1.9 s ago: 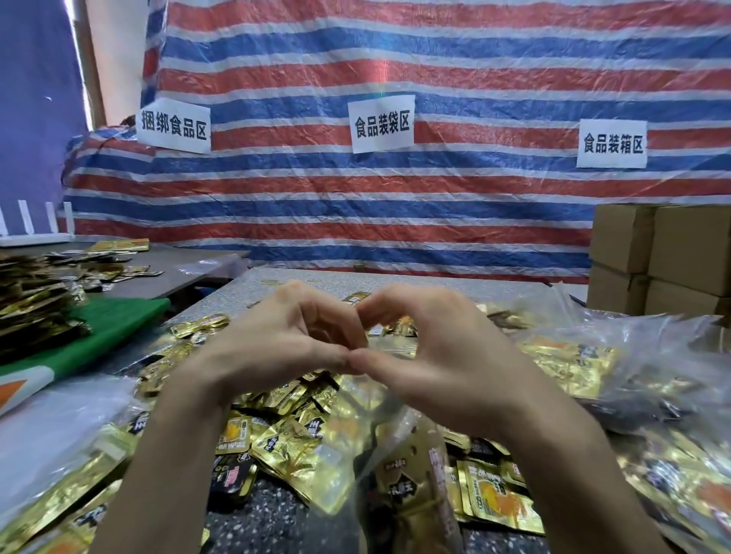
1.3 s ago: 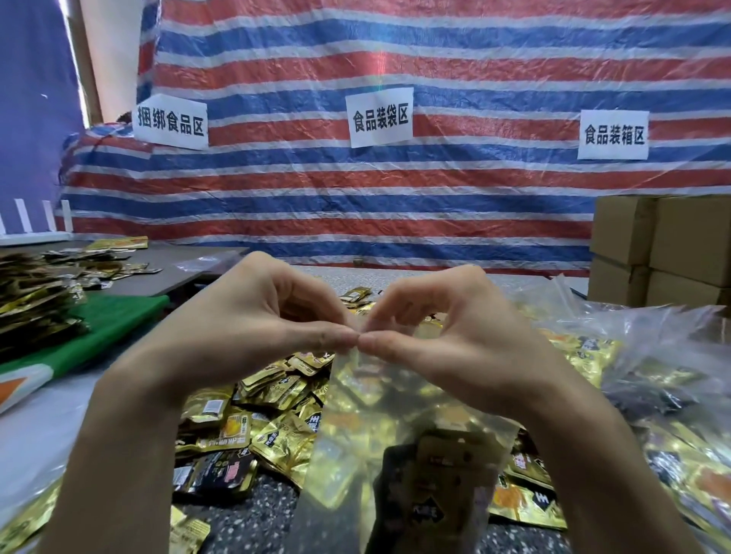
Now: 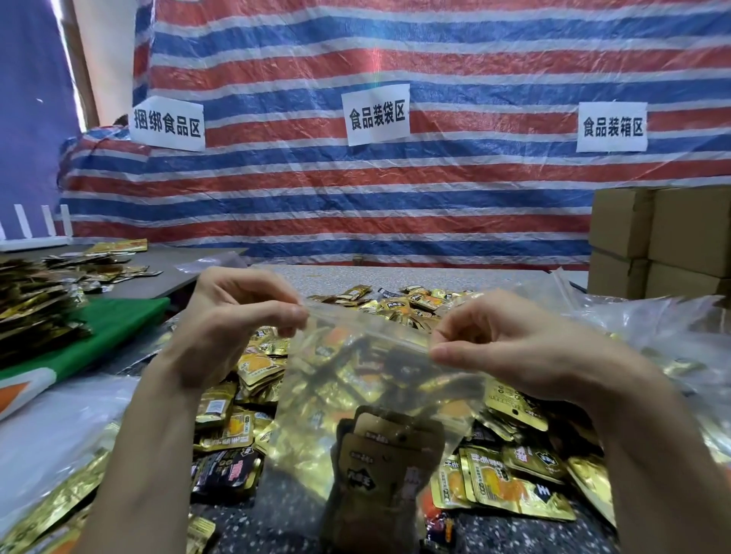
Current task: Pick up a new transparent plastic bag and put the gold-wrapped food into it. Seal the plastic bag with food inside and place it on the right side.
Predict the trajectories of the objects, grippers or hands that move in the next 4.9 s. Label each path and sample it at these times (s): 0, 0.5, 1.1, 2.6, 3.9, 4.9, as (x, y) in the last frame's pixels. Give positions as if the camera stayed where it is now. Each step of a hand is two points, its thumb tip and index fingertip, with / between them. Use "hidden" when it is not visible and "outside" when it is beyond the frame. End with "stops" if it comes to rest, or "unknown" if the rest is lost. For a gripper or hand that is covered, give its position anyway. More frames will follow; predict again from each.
clear zip bag of gold snack packets: (368, 425) (364, 423) (358, 423) (517, 279) (511, 319) (511, 319)
transparent zip bag: hidden hidden hidden hidden (89, 417) (351, 350)
left hand: (303, 320)/(306, 314) (289, 316)/(292, 313) (281, 315)/(284, 313) (370, 261)/(374, 262) (109, 444)/(89, 444) (377, 329)/(375, 332)
right hand: (421, 354)/(431, 371) (439, 347)/(455, 370) (423, 344)/(470, 377) (479, 284)/(465, 289) (347, 356)/(341, 356) (403, 279)/(392, 320)

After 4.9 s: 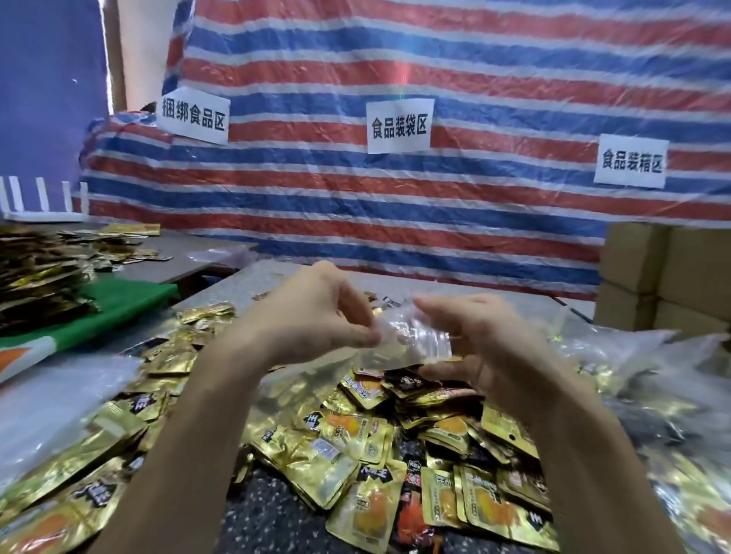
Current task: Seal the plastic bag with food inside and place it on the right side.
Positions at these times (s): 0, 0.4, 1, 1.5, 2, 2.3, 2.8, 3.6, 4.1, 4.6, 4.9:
transparent zip bag: (360, 354) (381, 343) (383, 363) (314, 379) (302, 319) (316, 333) (377, 358) (390, 403) (406, 405) (427, 399) (430, 393)
bundle of gold snack packets with barcode: (306, 463) (306, 463) (306, 463) (306, 463) (302, 461) (360, 419) (501, 297) (436, 307) (432, 310) (402, 336) (412, 328)
left hand: (388, 336)/(385, 339) (376, 311)/(381, 340) (329, 322)/(334, 339) (311, 317)/(320, 295) (262, 291)/(291, 253) (276, 297)/(305, 265) (335, 336)/(334, 314) (363, 344)/(387, 330) (351, 324)/(380, 311) (372, 367)/(351, 376) (360, 373)/(358, 384)
right hand: (420, 289)/(404, 329) (392, 335)/(386, 356) (442, 333)/(437, 354) (367, 474)/(371, 458) (303, 524)/(327, 464) (363, 442)/(361, 429) (521, 269)/(527, 274) (448, 277)/(454, 275) (447, 282)/(442, 282) (395, 318)/(410, 304) (415, 310)/(433, 299)

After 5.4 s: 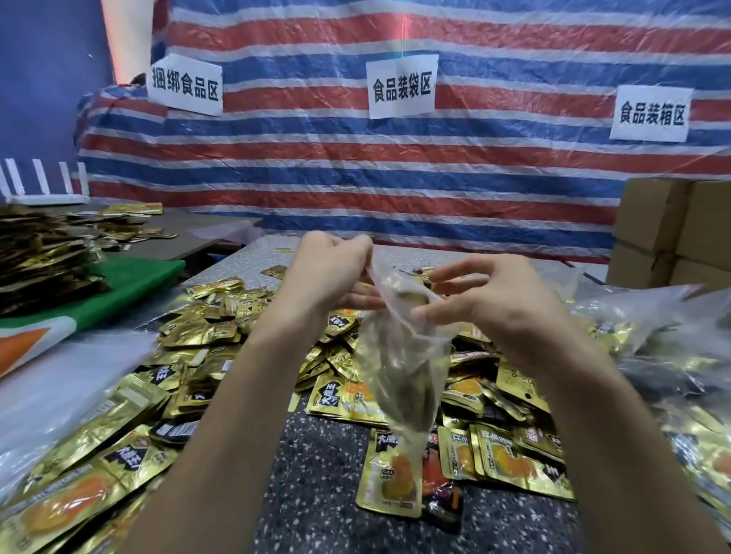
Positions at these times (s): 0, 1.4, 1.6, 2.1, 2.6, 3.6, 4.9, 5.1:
transparent zip bag: (402, 354) (338, 369) (340, 365) (350, 387) (402, 390) (404, 383) (396, 368) (403, 373)
bundle of gold snack packets with barcode: (405, 371) (318, 417) (322, 413) (339, 421) (382, 473) (408, 400) (383, 378) (388, 383)
bundle of gold and orange snack packets: (352, 401) (440, 302) (460, 269) (431, 315) (379, 414) (395, 438) (382, 432) (386, 437)
left hand: (366, 263)/(376, 274) (321, 258)/(328, 273) (324, 259)/(333, 273) (359, 265)/(365, 279) (393, 259)/(395, 266) (362, 375)/(371, 348) (351, 279)/(346, 278) (375, 285)/(371, 281)
right hand: (411, 327)/(425, 283) (444, 332)/(444, 290) (491, 292)/(473, 259) (461, 320)/(439, 263) (472, 287)/(429, 245) (447, 297)/(443, 311) (470, 293)/(461, 280) (408, 291)/(406, 250)

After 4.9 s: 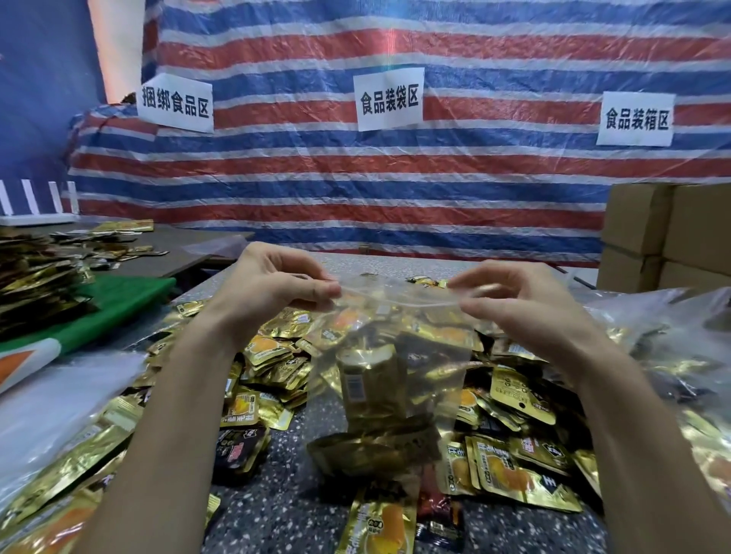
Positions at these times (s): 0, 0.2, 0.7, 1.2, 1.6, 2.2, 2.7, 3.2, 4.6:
transparent zip bag: (386, 383) (393, 388) (392, 399) (392, 402) (393, 391) (383, 372) (366, 366) (364, 362) (363, 379)
bundle of gold snack packets with barcode: (372, 394) (377, 400) (373, 411) (368, 416) (376, 404) (367, 389) (352, 379) (353, 375) (351, 406)
bundle of gold and orange snack packets: (372, 450) (376, 456) (374, 465) (373, 468) (374, 460) (360, 440) (350, 425) (348, 422) (358, 441)
left hand: (338, 294)/(334, 293) (362, 299)/(358, 295) (368, 307)/(362, 308) (372, 315)/(375, 307) (374, 298)/(368, 290) (343, 278)/(342, 278) (321, 268)/(322, 269) (315, 269)/(316, 274) (401, 309)/(404, 314)
right hand: (459, 304)/(449, 290) (395, 304)/(392, 263) (363, 304)/(370, 310) (367, 318)/(377, 319) (390, 306)/(395, 310) (415, 314)/(426, 324) (426, 318)/(443, 335) (441, 317)/(439, 322) (421, 308)/(420, 314)

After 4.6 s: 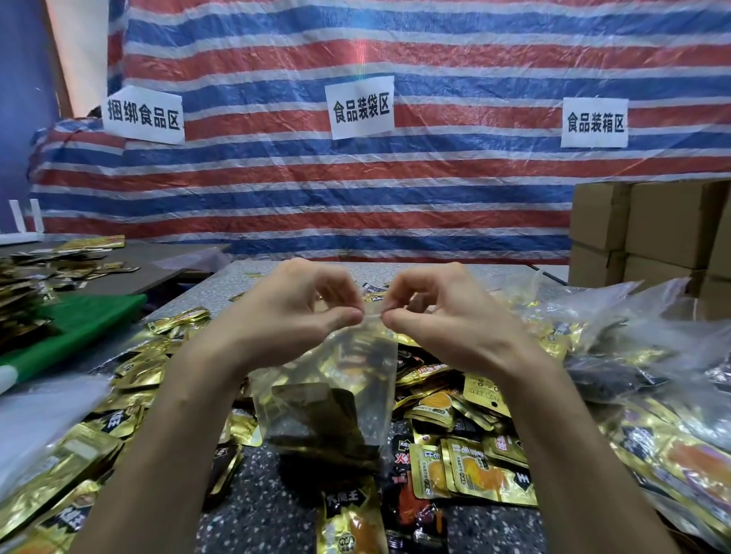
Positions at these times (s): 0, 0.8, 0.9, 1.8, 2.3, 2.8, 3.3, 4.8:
transparent zip bag: (328, 388) (333, 388) (335, 388) (338, 390) (341, 389) (349, 396) (352, 398) (305, 340)
bundle of gold snack packets with barcode: (316, 417) (321, 414) (324, 414) (330, 411) (334, 409) (345, 416) (353, 423) (317, 366)
bundle of gold and orange snack packets: (323, 452) (327, 451) (328, 452) (332, 455) (333, 458) (332, 460) (332, 461) (264, 411)
left hand: (365, 316)/(366, 320) (365, 318)/(365, 319) (361, 319)/(361, 319) (345, 317)/(345, 321) (336, 317)/(333, 320) (348, 318)/(329, 321) (350, 312)/(330, 325) (279, 227)/(291, 241)
right hand: (384, 313)/(383, 320) (368, 318)/(370, 324) (374, 319)/(375, 324) (367, 316)/(367, 319) (351, 320)/(360, 324) (335, 313)/(340, 317) (337, 309)/(339, 317) (371, 395)/(346, 343)

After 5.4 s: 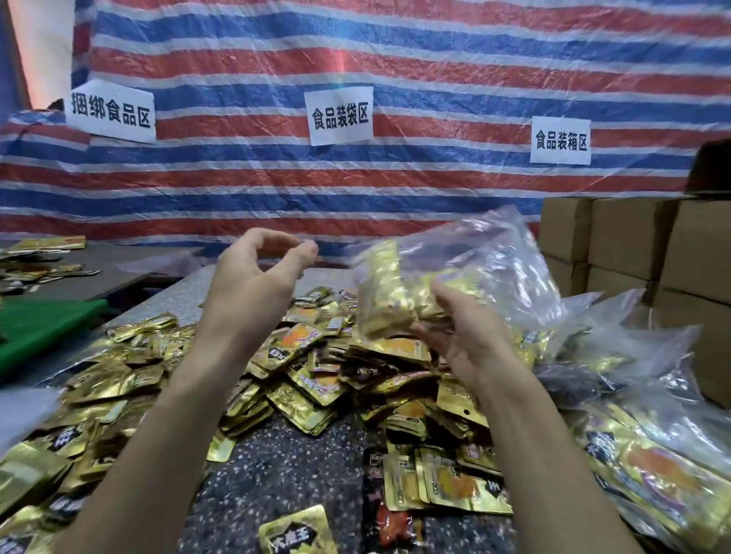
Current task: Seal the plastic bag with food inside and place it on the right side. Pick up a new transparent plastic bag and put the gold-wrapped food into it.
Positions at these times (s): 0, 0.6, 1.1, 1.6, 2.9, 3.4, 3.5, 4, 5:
transparent zip bag: (457, 280) (480, 331) stops
transparent zip bag: hidden hidden hidden outside (78, 407) (194, 344) (211, 341) (297, 311) (379, 392)
bundle of gold and black snack packets: (164, 496) (164, 496) (164, 496) (164, 496) (71, 491) (231, 422) (263, 385) (326, 354) (363, 325)
left hand: (311, 235)/(302, 237) (345, 297)/(341, 305) (121, 386)/(118, 389) outside (39, 407)/(71, 365) (206, 273)/(226, 291) (220, 274)/(235, 263) (329, 301)/(311, 295) (301, 345)/(297, 350)
right hand: (417, 288)/(412, 302) (336, 351)/(337, 376) (281, 383)/(271, 373) (299, 493)/(316, 479) (168, 467)/(153, 439) (270, 384)/(264, 368) (290, 358)/(294, 328) (333, 274)/(329, 289) (376, 287)/(382, 309)

